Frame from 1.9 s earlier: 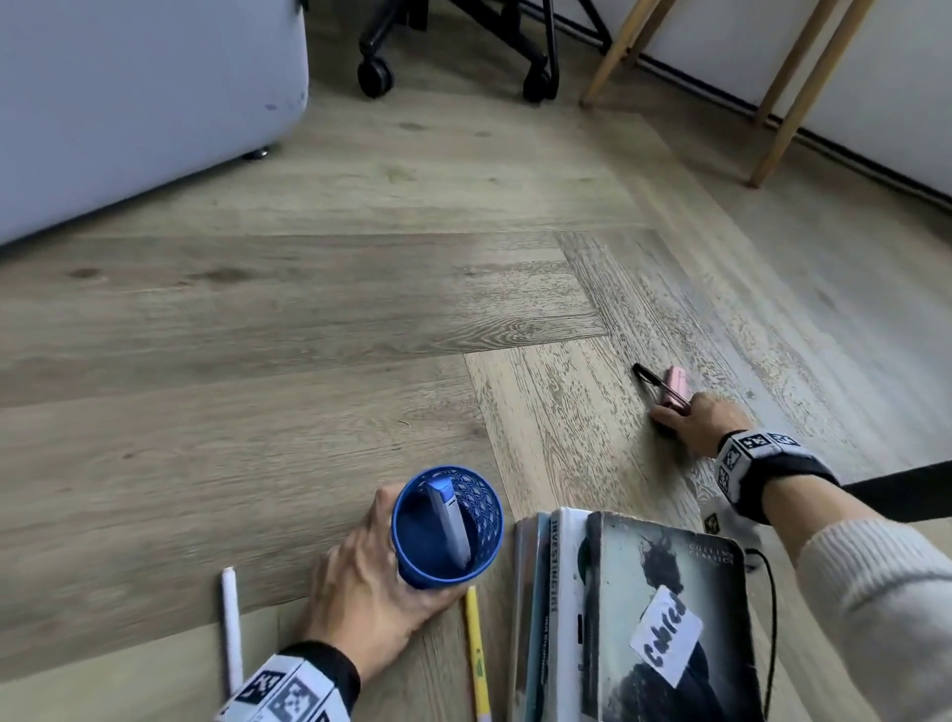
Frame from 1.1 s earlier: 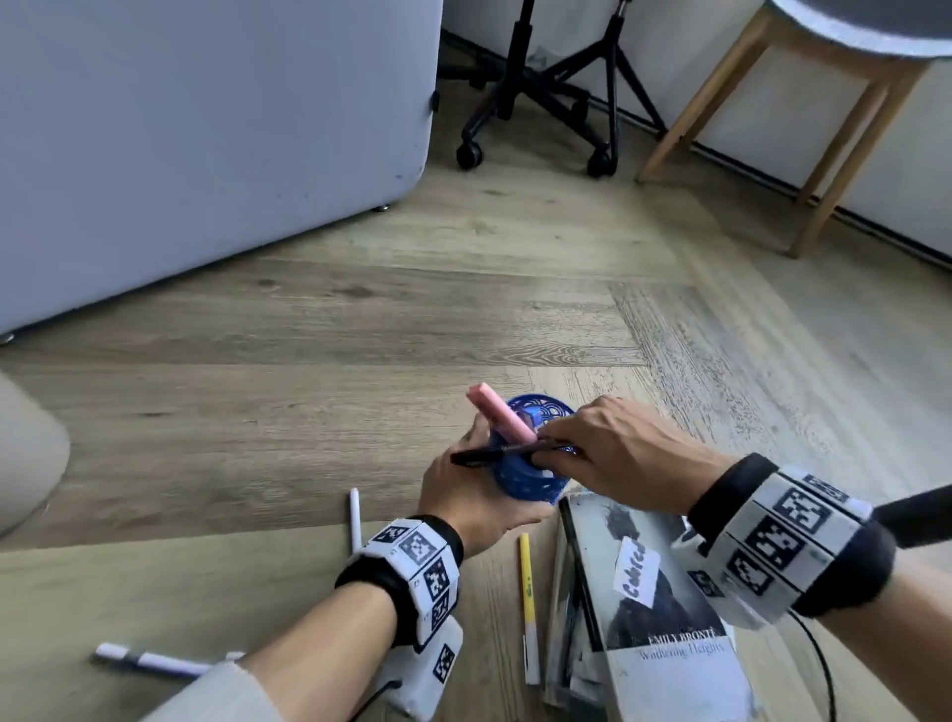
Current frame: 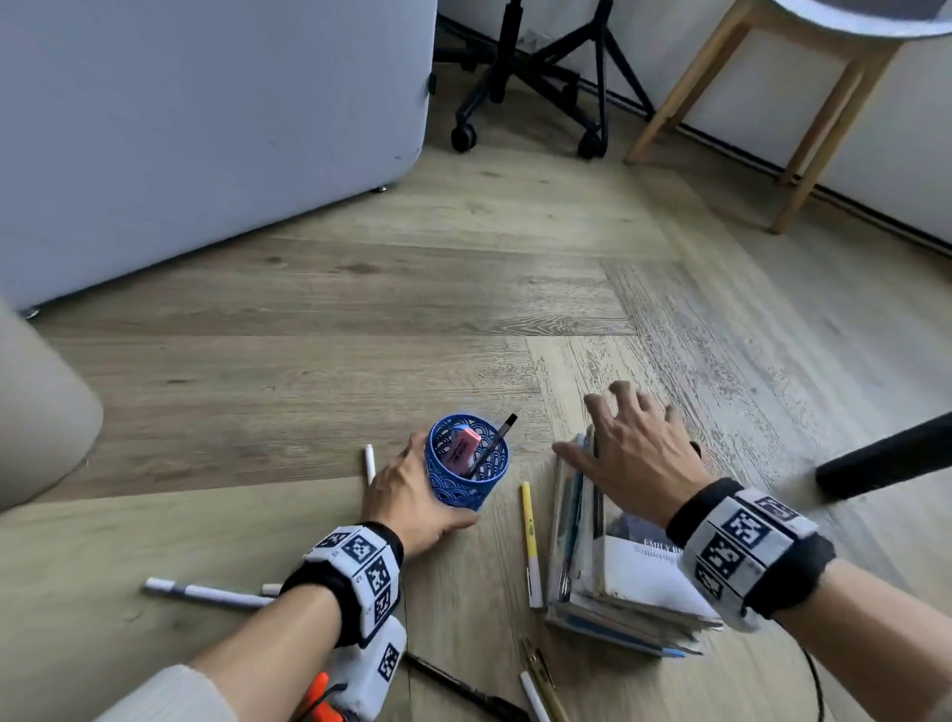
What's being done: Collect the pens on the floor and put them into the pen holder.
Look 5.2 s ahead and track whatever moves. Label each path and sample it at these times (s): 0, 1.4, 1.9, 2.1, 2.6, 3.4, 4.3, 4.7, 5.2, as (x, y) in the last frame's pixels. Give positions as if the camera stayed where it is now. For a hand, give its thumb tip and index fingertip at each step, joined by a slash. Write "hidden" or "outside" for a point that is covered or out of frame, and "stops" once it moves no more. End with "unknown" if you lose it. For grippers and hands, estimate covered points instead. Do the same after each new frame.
blue mesh pen holder: (466, 463) (195, 493) (425, 527) (467, 567) (498, 559) (475, 601) (486, 616) (467, 582) (447, 573)
pink highlighter: (463, 448) (212, 482) hidden hidden hidden (489, 543) hidden hidden hidden
black-capped gel pen: (494, 442) (260, 458) hidden hidden hidden (515, 621) (529, 605) (534, 599) (515, 584)
yellow pen: (530, 543) (386, 446) (466, 409) (521, 460) (571, 453) (469, 541) (512, 560) (503, 535) (483, 524)
plain white pen: (369, 463) (380, 430) (435, 392) (466, 448) (550, 433) (496, 563) (490, 540) (488, 531) (467, 522)
gold pen: (543, 680) (543, 680) (543, 680) (543, 680) (543, 680) (537, 667) (512, 598) (504, 546) (485, 535)
slim white pen: (533, 697) (533, 697) (533, 697) (533, 697) (533, 697) (537, 705) (516, 618) (502, 578) (483, 567)
left hand: (480, 514)/(441, 443) (175, 567)/(187, 469) (434, 591)/(438, 509) (458, 627)/(475, 542) (512, 638)/(515, 533) (461, 679)/(482, 556) (460, 682)/(469, 583) (446, 646)/(443, 549) (430, 637)/(428, 537)
right hand: (561, 449)/(597, 411) (381, 465)/(387, 473) (406, 430)/(417, 418) (446, 486)/(474, 485) (536, 470)/(540, 490) outside (536, 597)/(568, 576) outside outside

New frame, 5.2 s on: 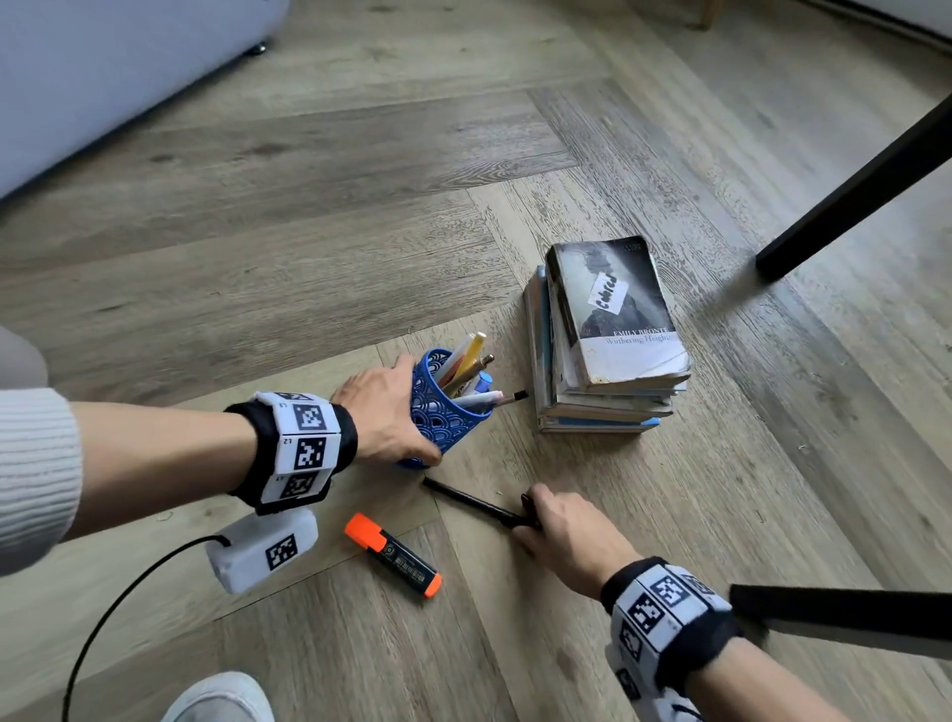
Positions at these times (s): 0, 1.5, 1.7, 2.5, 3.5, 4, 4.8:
blue mesh pen holder: (445, 405) (402, 348) (349, 344) (258, 339) (88, 424) (296, 355) (384, 152)
black-capped gel pen: (507, 397) hidden (402, 327) (321, 313) (159, 374) hidden hidden
yellow pen: (467, 359) (435, 311) (367, 307) (278, 300) (94, 373) (335, 297) (349, 76)
gold pen: (472, 372) hidden (382, 314) (294, 305) (123, 372) hidden hidden
grey pen with black cap: (530, 508) hidden (352, 339) hidden hidden hidden hidden
black pen: (479, 505) (420, 311) (354, 308) (267, 299) (84, 378) (309, 314) (353, 111)
orange and black highlighter: (393, 555) (393, 555) (384, 549) (300, 339) (138, 409) (339, 361) (415, 169)
white marker with grey band: (205, 481) (205, 481) (205, 481) (205, 481) (249, 393) (240, 297) (286, 50)
white marker with brown band: (349, 453) (349, 453) (349, 453) (349, 453) (293, 400) (310, 359) (362, 172)
left hand: (444, 455)/(419, 382) (410, 404)/(375, 337) (346, 402)/(308, 332) (268, 392)/(220, 327) (108, 483)/(28, 423) (295, 411)/(259, 340) (416, 222)/(373, 137)
right hand: (514, 523)/(534, 513) (409, 381)/(418, 371) (367, 594)/(401, 541) (312, 341)/(336, 299) (293, 430)/(295, 437) (264, 314)/(271, 277) (374, 186)/(394, 84)

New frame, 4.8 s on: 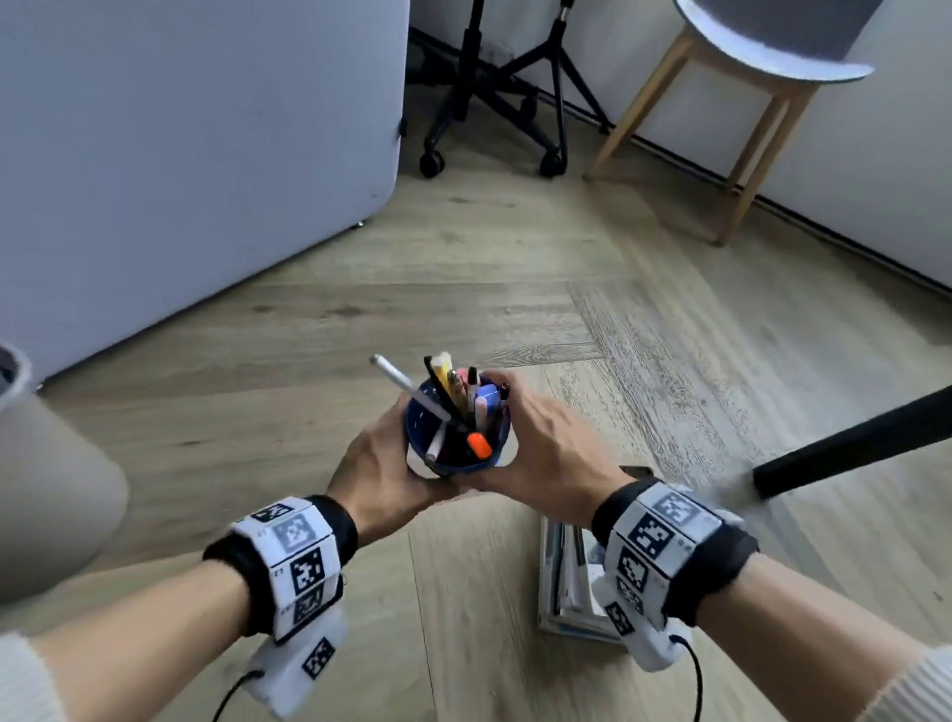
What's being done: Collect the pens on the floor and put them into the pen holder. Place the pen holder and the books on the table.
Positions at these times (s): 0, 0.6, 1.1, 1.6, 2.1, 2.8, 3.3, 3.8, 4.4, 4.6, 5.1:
blue mesh pen holder: (457, 427) (372, 284) hidden hidden hidden hidden hidden hidden hidden hidden hidden
stack of books: (580, 573) (580, 573) (580, 573) (580, 573) (580, 573) (580, 573) (580, 573) (580, 573) (580, 573) (580, 573) (629, 499)
pink highlighter: (463, 381) (289, 202) hidden hidden hidden hidden hidden hidden hidden hidden hidden
yellow pen: (443, 375) (239, 243) hidden hidden hidden hidden hidden hidden hidden hidden hidden
orange and black highlighter: (478, 444) (362, 293) hidden hidden hidden hidden hidden hidden hidden hidden hidden
white marker with brown band: (437, 441) (321, 453) hidden hidden hidden hidden hidden hidden hidden hidden hidden
left hand: (471, 488)/(450, 412) (381, 468)/(326, 214) unknown
right hand: (449, 478)/(474, 387) (293, 405)/(393, 128) unknown

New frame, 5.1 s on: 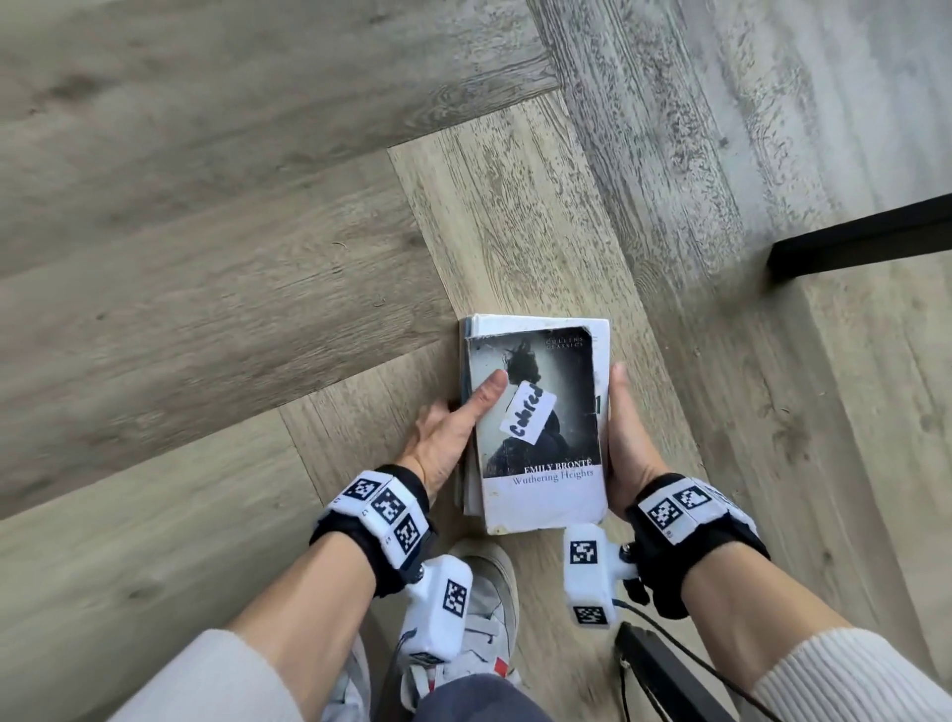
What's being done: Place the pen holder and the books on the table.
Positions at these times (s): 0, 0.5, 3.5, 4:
stack of books: (535, 423) (495, 461) hidden hidden
left hand: (496, 370)/(481, 391) (499, 451)/(495, 441) unknown
right hand: (618, 361)/(535, 394) (540, 421)/(535, 429) unknown

